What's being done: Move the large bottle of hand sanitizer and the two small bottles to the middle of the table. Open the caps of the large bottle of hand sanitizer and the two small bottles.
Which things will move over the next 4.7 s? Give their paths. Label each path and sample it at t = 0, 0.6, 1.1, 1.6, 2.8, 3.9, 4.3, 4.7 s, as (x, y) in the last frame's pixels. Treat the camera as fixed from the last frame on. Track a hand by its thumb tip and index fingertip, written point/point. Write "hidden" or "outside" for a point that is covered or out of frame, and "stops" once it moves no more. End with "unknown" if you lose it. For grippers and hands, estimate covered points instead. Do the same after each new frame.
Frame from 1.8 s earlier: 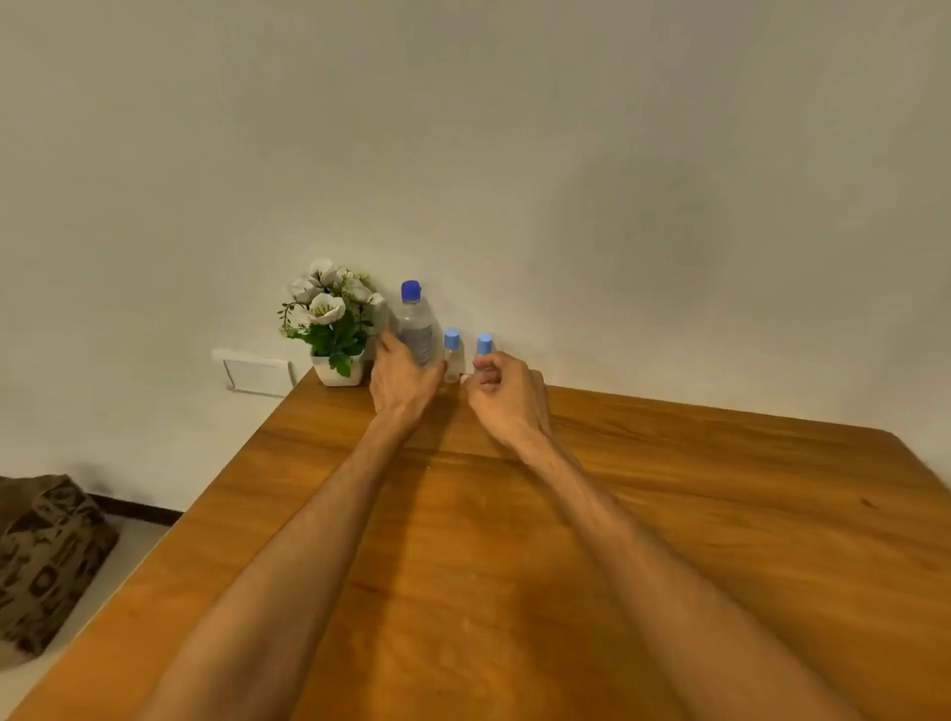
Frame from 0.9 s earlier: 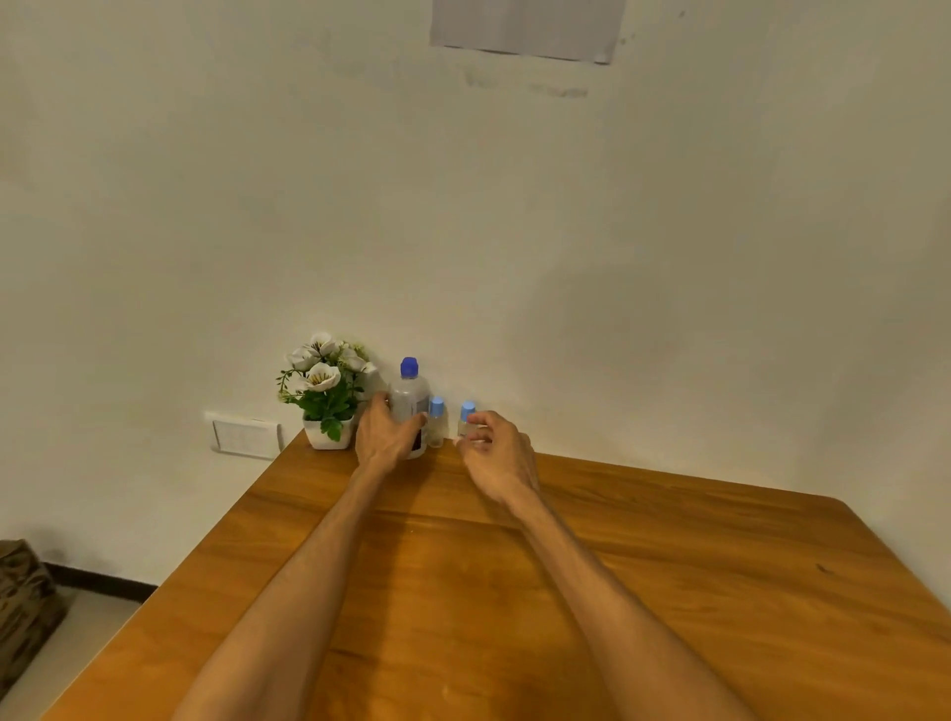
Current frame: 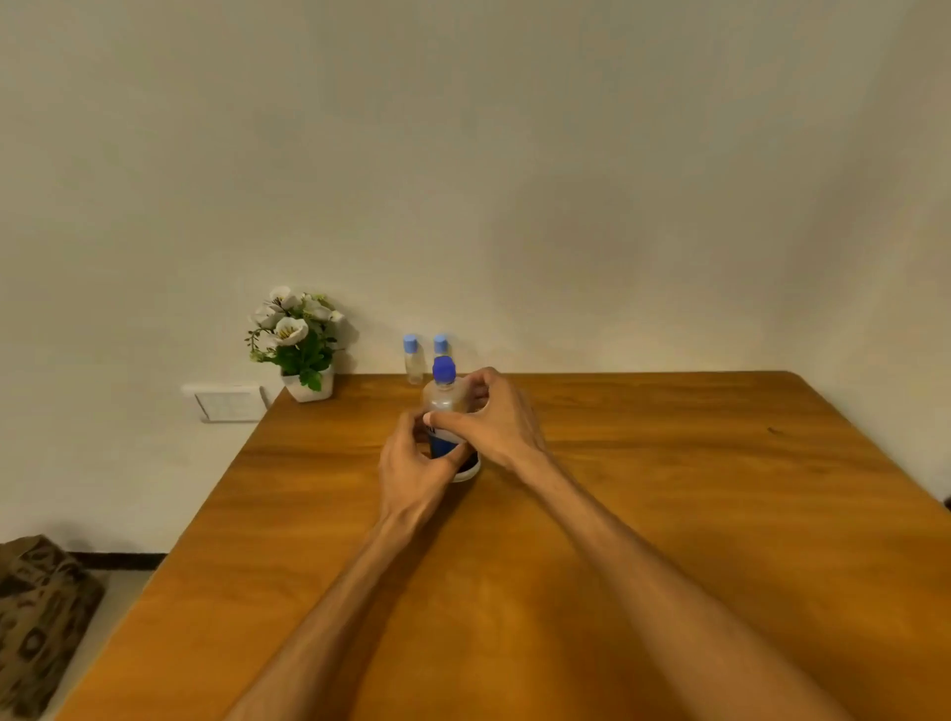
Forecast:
large clear sanitizer bottle: (452, 425) (765, 588) (799, 628) (790, 619) (790, 619) (790, 619) (794, 639) (807, 667)
dark blue bottle cap: (444, 369) (800, 532) (850, 569) (838, 562) (838, 562) (838, 562) (841, 571) (861, 606)
small clear bottle: (413, 367) (413, 367) (413, 367) (413, 367) (489, 630) (487, 651) stops
small clear bottle: (442, 366) (442, 366) (442, 366) (442, 366) (572, 645) (568, 668) stops
light blue small cap: (410, 343) (410, 343) (410, 343) (410, 343) (485, 587) (483, 616) stops
light blue small cap: (441, 343) (441, 343) (441, 343) (441, 343) (575, 614) (568, 632) stops
left hand: (469, 445)/(437, 414) (826, 678)/(751, 568) (696, 633)/(630, 539) (454, 422)/(421, 389) (504, 631)/(482, 602) (865, 601)/(838, 527) (886, 591)/(853, 543) (916, 626)/(860, 569)
right hand: (425, 416)/(461, 387) (771, 622)/(819, 550) (774, 626)/(807, 590) (467, 408)/(487, 383) (543, 648)/(559, 630) (793, 647)/(866, 574) (785, 651)/(831, 568) (808, 682)/(825, 590)

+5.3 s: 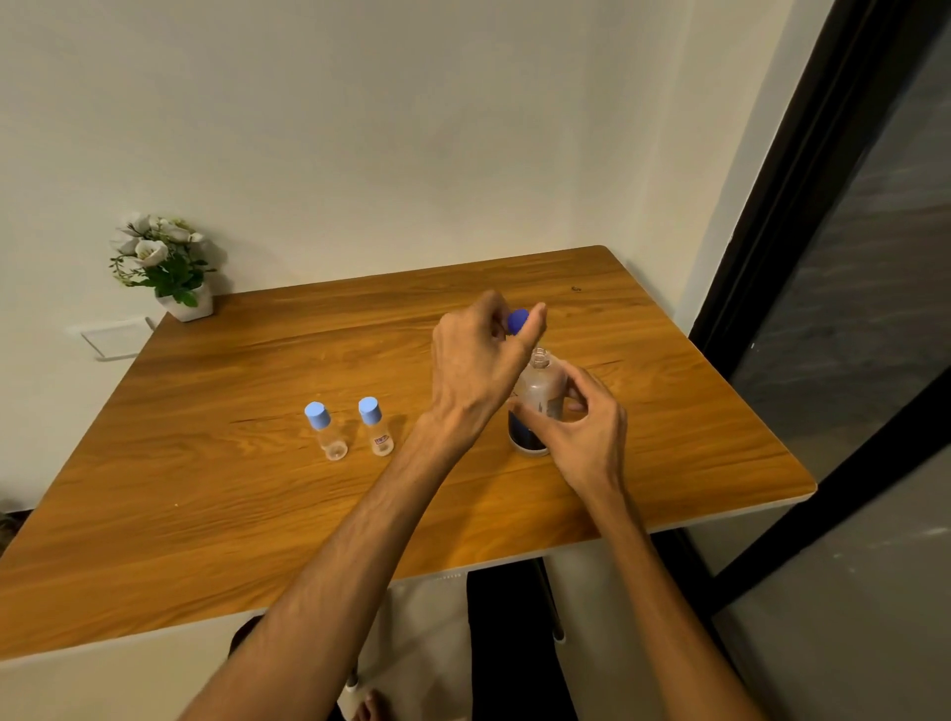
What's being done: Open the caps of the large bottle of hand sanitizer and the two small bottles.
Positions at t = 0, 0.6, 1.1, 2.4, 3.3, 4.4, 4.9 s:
large clear sanitizer bottle: (536, 403) (568, 400) stops
dark blue bottle cap: (519, 321) (510, 402) (511, 410) stops
small clear bottle: (330, 440) (330, 440) (330, 440) (330, 440) (329, 448) (314, 481) (303, 477)
small clear bottle: (377, 436) (377, 436) hidden (423, 446) stops
light blue small cap: (316, 415) (316, 415) (316, 415) (316, 415) (309, 422) (275, 459) (259, 474)
light blue small cap: (369, 409) (369, 409) (369, 409) (394, 429) (389, 435) stops
left hand: (532, 302)/(509, 327) (526, 409)/(506, 395) (379, 407)/(375, 392) (400, 439)/(399, 419) (321, 422)/(310, 401) (294, 459)/(271, 449) (281, 471)/(257, 460)
right hand: (515, 402)/(557, 360) (570, 420)/(612, 385) (411, 446)/(425, 409) (409, 467)/(424, 433) (337, 475)/(347, 432) (294, 492)/(300, 465) (287, 504)/(314, 460)

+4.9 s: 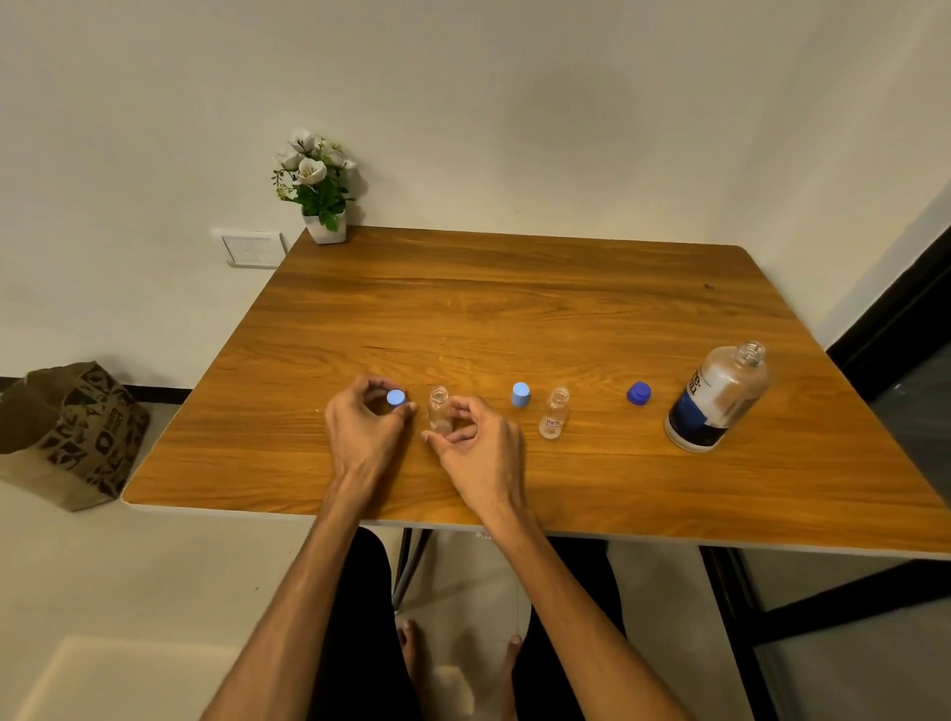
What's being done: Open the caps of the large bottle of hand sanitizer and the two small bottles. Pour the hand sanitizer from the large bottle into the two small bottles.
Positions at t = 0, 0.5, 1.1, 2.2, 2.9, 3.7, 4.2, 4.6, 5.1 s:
large clear sanitizer bottle: (716, 397) (716, 397) (718, 394) (678, 377) (669, 365) (668, 358) (668, 355) stops
small clear bottle: (554, 413) (554, 413) (556, 413) (583, 419) (577, 415) stops
left hand: (415, 402)/(395, 386) (479, 404)/(484, 384) (574, 422)/(554, 392) (603, 425)/(585, 385) (599, 424)/(580, 384) (595, 423)/(574, 382) stops
right hand: (422, 433)/(449, 398) (558, 435)/(563, 421) (681, 400)/(753, 373) (679, 408)/(681, 327) (675, 393)/(672, 315) (679, 385)/(667, 307) (681, 380)/(667, 304) stops

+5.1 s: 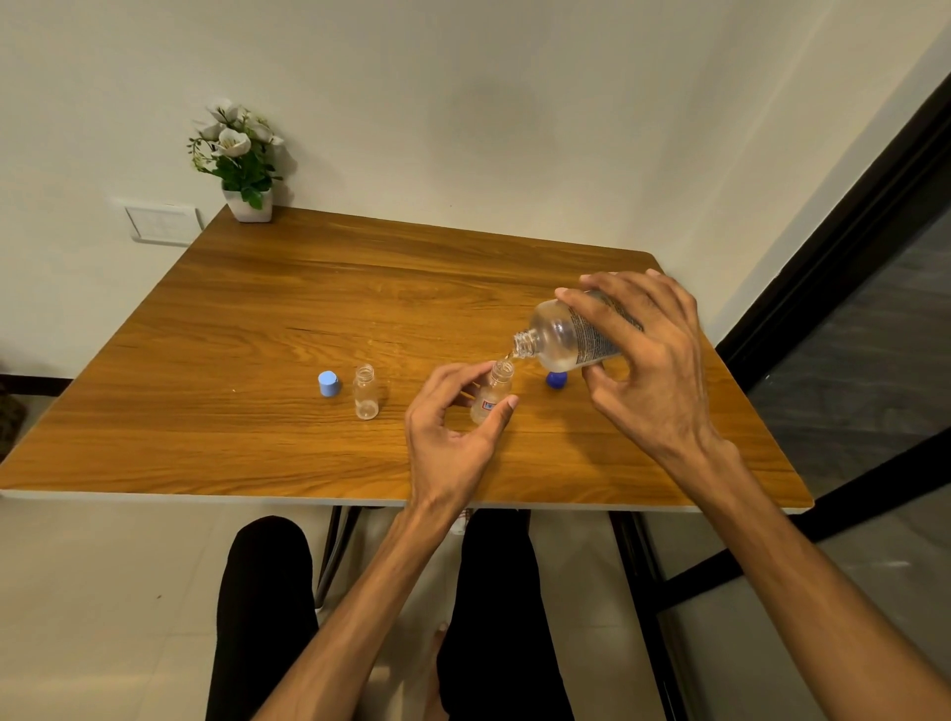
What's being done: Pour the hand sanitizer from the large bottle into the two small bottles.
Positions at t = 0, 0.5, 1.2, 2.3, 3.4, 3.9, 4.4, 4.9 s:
large clear sanitizer bottle: (580, 332) (580, 330) (579, 328) (576, 330) (574, 340) (569, 350) (572, 373) (579, 375)
right hand: (591, 355)/(579, 284) (592, 353)/(579, 282) (591, 351)/(577, 282) (590, 353)/(574, 283) (583, 361)/(572, 294) (580, 371)/(563, 305) (566, 402)/(574, 332) (550, 395)/(590, 334)

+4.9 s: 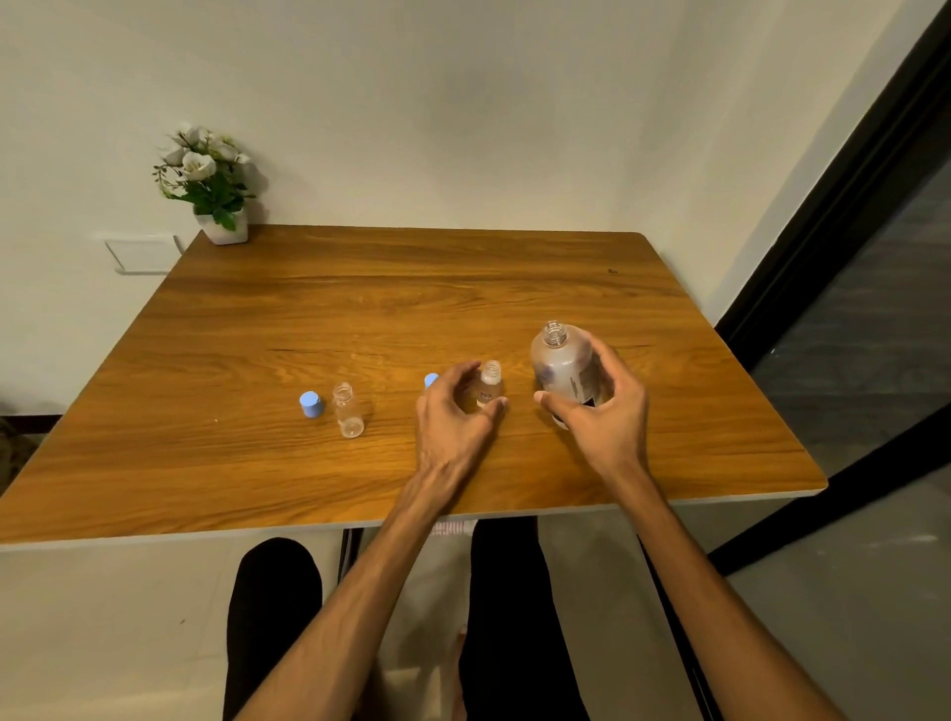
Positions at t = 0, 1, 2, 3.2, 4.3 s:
large clear sanitizer bottle: (565, 373) (504, 349) (500, 302) (498, 294) (499, 286)
small clear bottle: (348, 412) (380, 394) (420, 377) stops
left hand: (506, 402)/(482, 364) (404, 401)/(374, 373) (443, 384)/(416, 357) stops
right hand: (536, 397)/(572, 330) (485, 384)/(503, 299) (521, 325)/(494, 250) (519, 313)/(488, 241) (523, 304)/(487, 236)

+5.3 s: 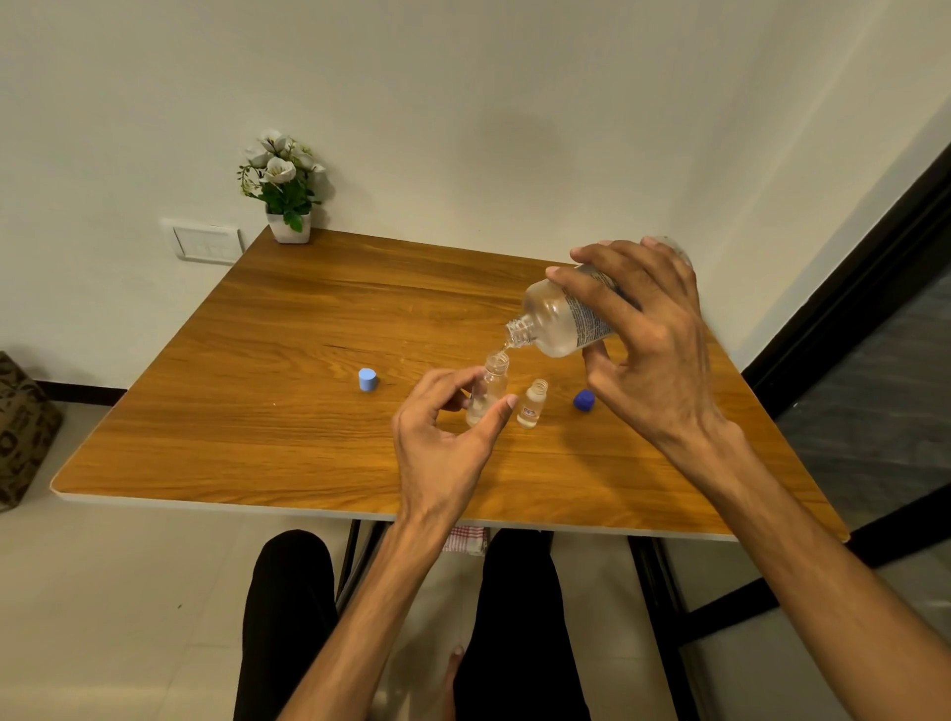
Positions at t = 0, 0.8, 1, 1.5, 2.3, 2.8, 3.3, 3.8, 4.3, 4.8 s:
large clear sanitizer bottle: (574, 308) (574, 311) (573, 313) (571, 310) (566, 309) (563, 310) (560, 310) (559, 311) (557, 312) (561, 344)
right hand: (597, 327)/(571, 262) (597, 327)/(571, 263) (594, 326)/(569, 265) (594, 323)/(567, 263) (586, 320)/(559, 262) (585, 319)/(553, 266) (580, 318)/(550, 266) (581, 319)/(547, 268) (577, 317)/(544, 269) (574, 368)/(562, 296)

